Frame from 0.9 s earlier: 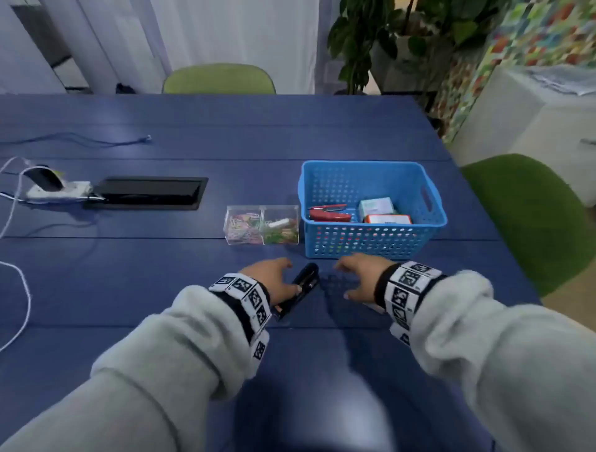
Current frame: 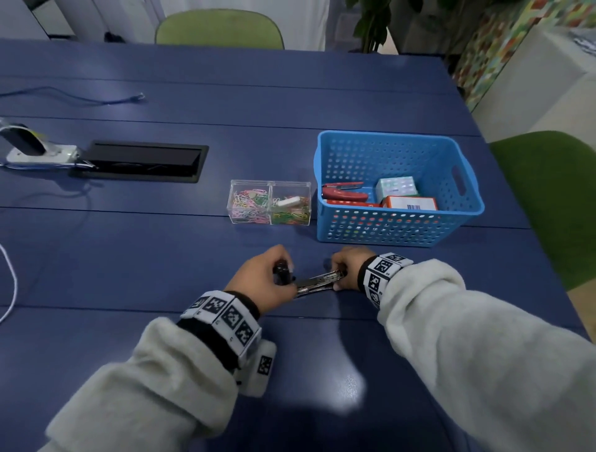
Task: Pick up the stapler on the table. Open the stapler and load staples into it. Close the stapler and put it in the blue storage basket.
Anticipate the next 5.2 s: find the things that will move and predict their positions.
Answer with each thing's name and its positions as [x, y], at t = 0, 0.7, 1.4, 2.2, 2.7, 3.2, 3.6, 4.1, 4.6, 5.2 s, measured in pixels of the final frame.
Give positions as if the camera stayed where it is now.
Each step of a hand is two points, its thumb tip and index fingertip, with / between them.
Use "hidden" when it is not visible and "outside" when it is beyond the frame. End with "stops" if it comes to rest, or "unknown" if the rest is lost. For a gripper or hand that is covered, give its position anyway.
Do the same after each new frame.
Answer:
black stapler: [310, 281] [302, 284] [313, 286] [307, 287] [303, 286] [298, 282] [319, 270] [334, 261] [336, 261] [347, 247]
silver strip of staples: hidden hidden [381, 292] [332, 280] [324, 283] hidden hidden hidden hidden hidden
left hand: [293, 287]/[290, 272] [266, 298]/[282, 272] [275, 294]/[301, 274] [275, 292]/[302, 274] [275, 293]/[296, 266] [255, 294]/[253, 278] [297, 272]/[295, 252] [337, 272]/[334, 249] [324, 279]/[326, 252] [341, 265]/[345, 241]
right hand: [333, 288]/[335, 275] [335, 288]/[338, 275] [387, 307]/[392, 295] [336, 283]/[330, 278] [329, 287]/[329, 282] [338, 285]/[339, 278] [340, 273]/[343, 266] [332, 249]/[346, 261] [358, 249]/[357, 248] [366, 264]/[360, 242]

